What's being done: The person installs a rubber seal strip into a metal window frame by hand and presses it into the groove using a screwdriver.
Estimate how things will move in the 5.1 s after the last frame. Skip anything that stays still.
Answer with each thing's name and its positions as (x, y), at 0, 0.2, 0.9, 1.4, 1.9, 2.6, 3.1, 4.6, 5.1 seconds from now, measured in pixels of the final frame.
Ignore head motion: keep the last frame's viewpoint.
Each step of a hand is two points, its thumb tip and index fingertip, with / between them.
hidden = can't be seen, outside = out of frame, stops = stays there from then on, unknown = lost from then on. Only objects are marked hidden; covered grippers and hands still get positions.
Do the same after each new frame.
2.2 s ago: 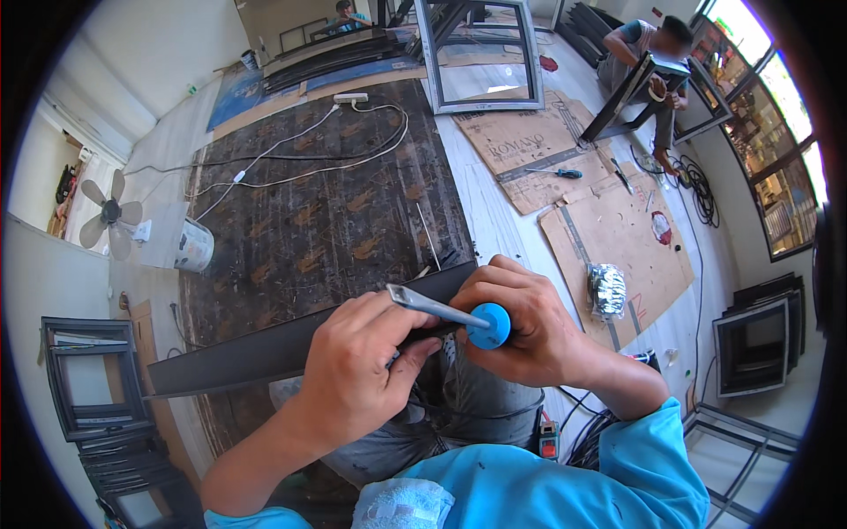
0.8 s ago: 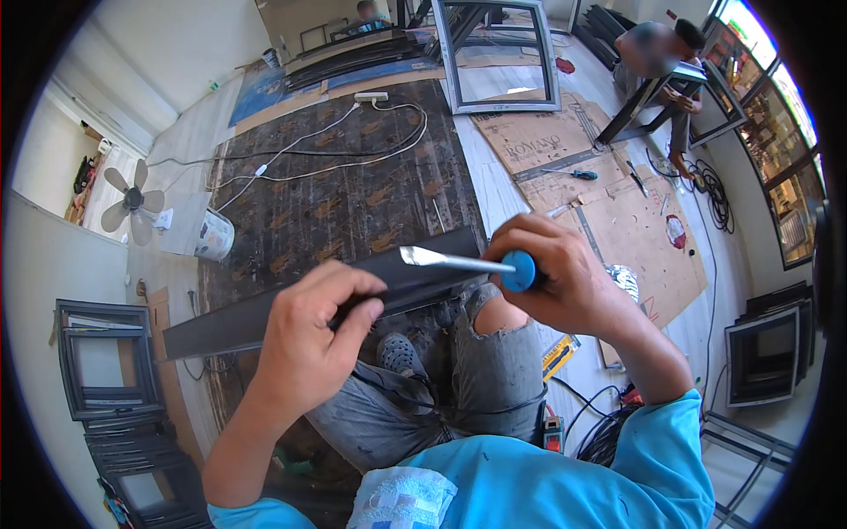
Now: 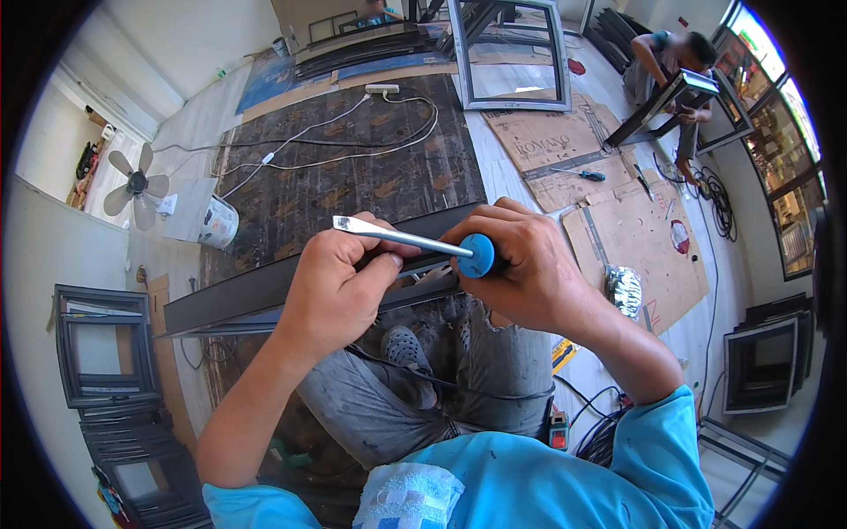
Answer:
blue and black flathead screwdriver: (472, 254) (472, 261) (466, 274) (472, 270) (447, 280) (450, 277) (455, 288) (473, 316) (572, 277)
dark gray metal window frame: (318, 267) (320, 265) (316, 268) (314, 277) (322, 276) (328, 281) (321, 285) (330, 298) (358, 296)
black rubber seal strip: (413, 263) (417, 269) (428, 265) (422, 274) (385, 292) (407, 270) (408, 294) (434, 305) (455, 305)
left hand: (393, 261)/(405, 255) (397, 267)/(414, 261) (416, 276)/(420, 260) (416, 279)/(412, 240) (353, 304)/(345, 286) (381, 268)/(387, 260) (382, 291)/(391, 282) (421, 324)/(430, 299) (434, 316)/(430, 304)
right hand: (463, 281)/(458, 250) (473, 279)/(462, 255) (457, 287)/(449, 256) (469, 286)/(456, 258) (450, 295)/(439, 261) (451, 294)/(442, 262) (456, 307)/(445, 274) (471, 329)/(452, 286) (540, 283)/(531, 260)

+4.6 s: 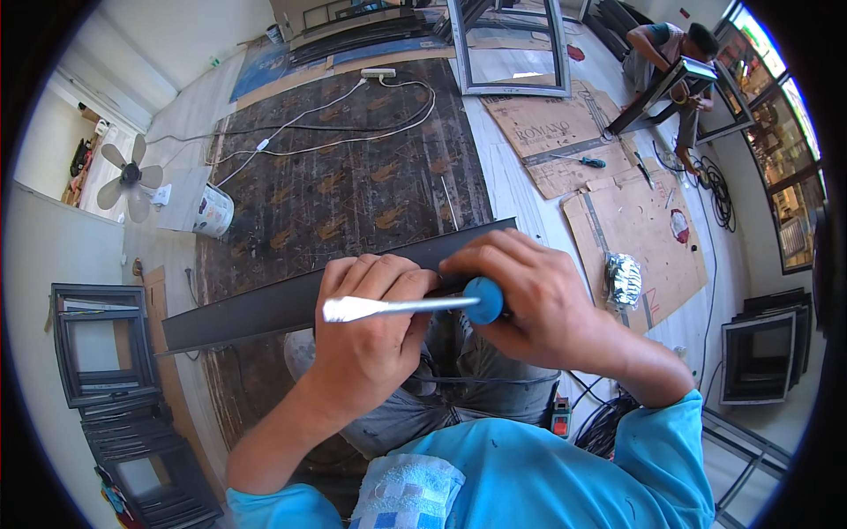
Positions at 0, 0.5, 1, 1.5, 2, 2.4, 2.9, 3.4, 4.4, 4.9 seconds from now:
blue and black flathead screwdriver: (479, 302) (580, 262) (577, 269) (519, 273) (458, 291) (463, 298) (458, 317) (565, 120) (427, 148) (595, 134)
dark gray metal window frame: (331, 284) (360, 282) (367, 278) (332, 303) (333, 295) (327, 291) (328, 280) (349, 294) (365, 293) (380, 249)
black rubber seal strip: (439, 291) (461, 290) (458, 292) (331, 323) (360, 303) (405, 298) (413, 293) (423, 312) (408, 328) (408, 342)
left hand: (425, 310)/(435, 284) (439, 302)/(435, 289) (442, 316)/(426, 279) (312, 357)/(293, 341) (330, 309)/(341, 297) (386, 305)/(395, 290) (390, 314)/(400, 294) (400, 323)/(406, 309) (403, 335)/(385, 329) (376, 264)/(370, 245)
right hand: (477, 315)/(458, 270) (548, 268)/(539, 244) (534, 286)/(531, 260) (506, 289)/(490, 257) (451, 307)/(439, 279) (451, 311)/(441, 287) (446, 323)/(437, 294) (501, 129)/(502, 134) (390, 186)/(401, 191) (585, 99)/(574, 87)

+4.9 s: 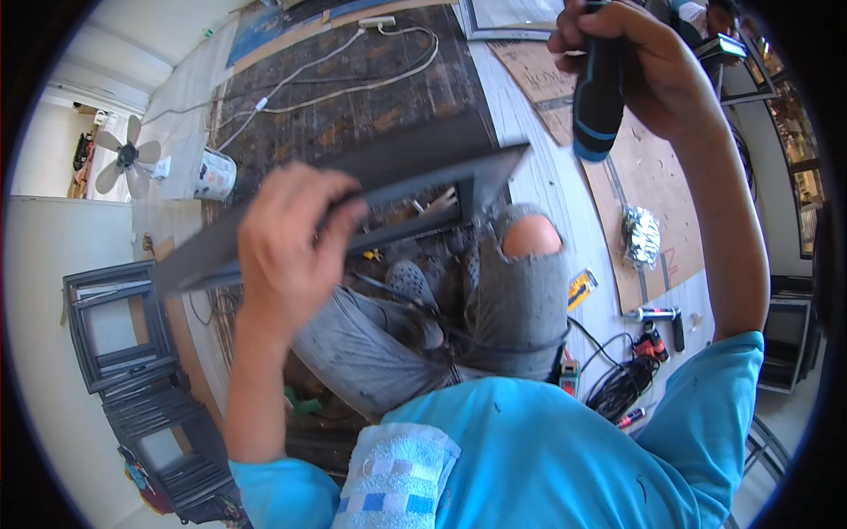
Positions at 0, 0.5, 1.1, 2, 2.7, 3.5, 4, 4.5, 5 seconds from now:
blue and black flathead screwdriver: (602, 60) (520, 140) (603, 196) (603, 235) (609, 238) (692, 232) (586, 89) (524, 163) (508, 152)
dark gray metal window frame: (357, 192) (358, 200) (447, 216) (453, 239) (466, 239) (449, 248) (453, 250) (443, 251) (438, 251)
black rubber seal strip: (390, 294) (362, 288) (445, 334) (463, 270) (470, 273) (469, 292) (484, 294) (483, 291) (475, 289)
left hand: (354, 208)/(345, 188) (247, 234)/(228, 193) (355, 264)/(323, 223) (435, 294)/(429, 274) (443, 283)/(448, 266) (442, 291)/(458, 280) (463, 308)/(465, 289) (465, 302)/(467, 285) (461, 297)/(460, 281)
right hand: (587, 19)/(573, 7) (472, 144)/(471, 127) (579, 186)/(580, 166) (578, 223)/(578, 205) (580, 225)/(582, 204) (686, 243)/(669, 200) (583, 79)/(556, 79) (491, 194)/(496, 192) (484, 184)/(493, 169)

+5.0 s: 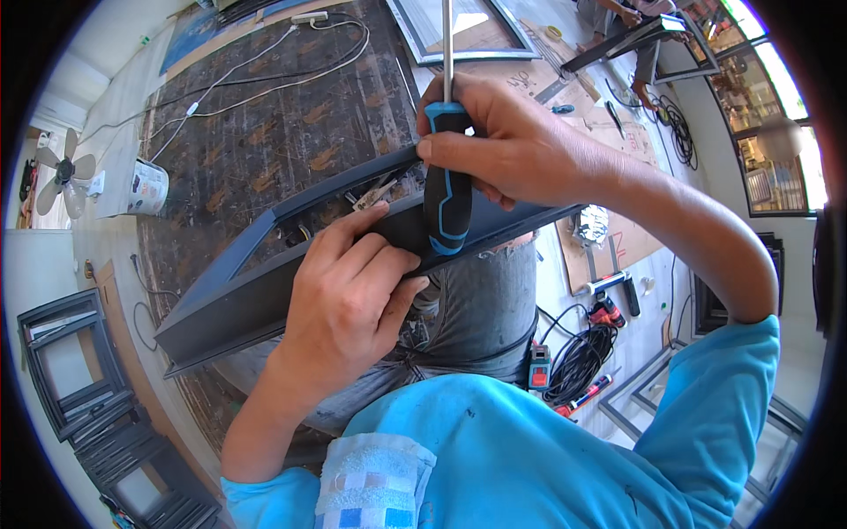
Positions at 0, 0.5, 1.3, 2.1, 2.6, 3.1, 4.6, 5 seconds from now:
blue and black flathead screwdriver: (447, 116) (458, 115) (434, 159) (421, 124) (430, 130) (429, 128) (443, 132) (443, 130)
dark gray metal window frame: (377, 233) (289, 270) (340, 239) (363, 236) (366, 236) (361, 233) (356, 233) (365, 226)
black rubber seal strip: (423, 270) (439, 260) (408, 274) (408, 275) (421, 274) (417, 272) (418, 259) (415, 255)
left hand: (409, 281)/(406, 262) (427, 273)/(419, 255) (392, 279)/(395, 268) (388, 283)/(391, 273) (398, 279)/(403, 268) (395, 285)/(397, 272) (394, 276)/(401, 265) (389, 267)/(396, 257)
right hand: (423, 150)/(431, 138) (433, 144)/(437, 127) (418, 198)/(428, 184) (402, 164)/(400, 133) (412, 138)/(415, 116) (408, 170)/(411, 148) (414, 159)/(418, 132) (436, 169)/(416, 137)

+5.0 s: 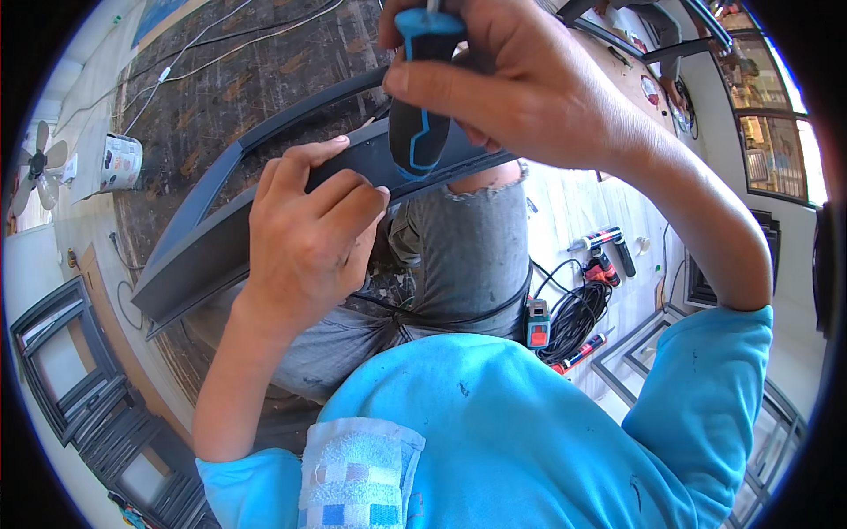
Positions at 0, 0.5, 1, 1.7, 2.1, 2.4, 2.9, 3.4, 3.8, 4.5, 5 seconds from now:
blue and black flathead screwdriver: (429, 33) (503, 63) (574, 158) (524, 232) (506, 242) (497, 261) (483, 241) (493, 251) (504, 240) (495, 207) (501, 207)
dark gray metal window frame: (337, 165) (365, 181) (419, 250) stops
black rubber seal strip: (397, 197) (417, 219) (464, 281) (454, 283) (459, 285) (452, 287) (456, 286) (457, 289) (455, 291) (460, 290) (469, 289)
left hand: (367, 212)/(375, 199) (378, 236)/(393, 227) (433, 296)/(449, 285) (434, 292)/(438, 284) (440, 295)/(443, 289) (439, 296)/(436, 290) (440, 298)/(441, 288) (438, 300)/(442, 292) (442, 301)/(444, 292) (443, 297)/(448, 290) (454, 296)/(456, 288)
right hand: (420, 76)/(395, 46) (478, 87)/(469, 68) (551, 190)/(530, 146) (549, 211)/(542, 159) (514, 212)/(515, 186) (502, 246)/(476, 197) (477, 229)/(472, 200) (539, 207)/(524, 187) (514, 246)/(496, 212) (478, 235)/(456, 186) (485, 236)/(464, 190)

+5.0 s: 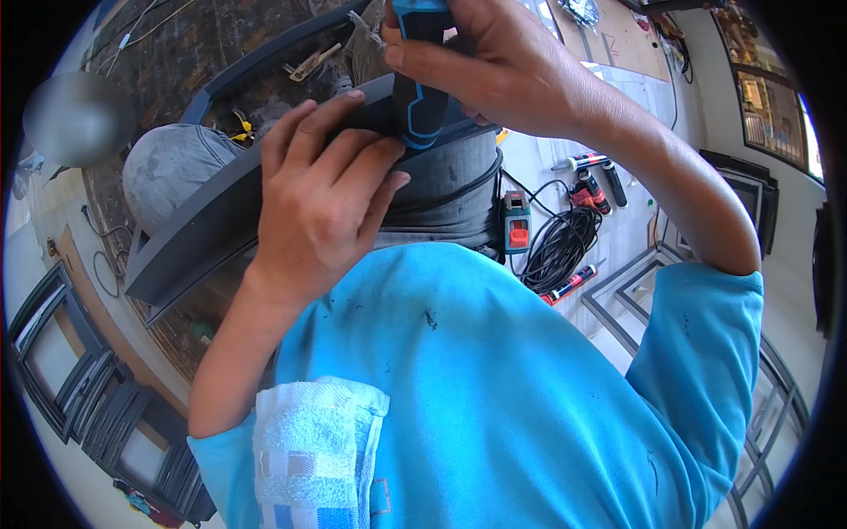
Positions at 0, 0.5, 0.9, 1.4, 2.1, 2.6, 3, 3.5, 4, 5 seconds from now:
blue and black flathead screwdriver: (422, 24) (439, 95) (418, 20) (401, 27) (378, 70) (367, 44) (423, 32) (439, 30) (437, 31) (403, 60)
dark gray metal window frame: (344, 115) (341, 113) (340, 113) (329, 118) (321, 130) (309, 123) (312, 129) (322, 123) (332, 121) (326, 127)
black rubber seal strip: (408, 155) (402, 161) (398, 156) (386, 162) (364, 167) (375, 158) (387, 162) (400, 156) (406, 154) (385, 158)
left hand: (390, 165)/(390, 152) (386, 170)/(383, 155) (382, 168)/(381, 153) (367, 174)/(364, 156) (318, 200)/(344, 171) (351, 187)/(366, 162) (361, 187)/(372, 169) (375, 176)/(385, 166) (384, 171)/(394, 161) (367, 184)/(368, 169)
right hand: (402, 54)/(375, 16) (399, 152)/(404, 108) (398, 53)/(371, 2) (391, 66)/(365, 13) (363, 59)/(310, 12) (356, 70)/(336, 25) (397, 64)/(383, 27) (403, 58)/(391, 17) (414, 62)/(399, 21) (427, 26)/outside

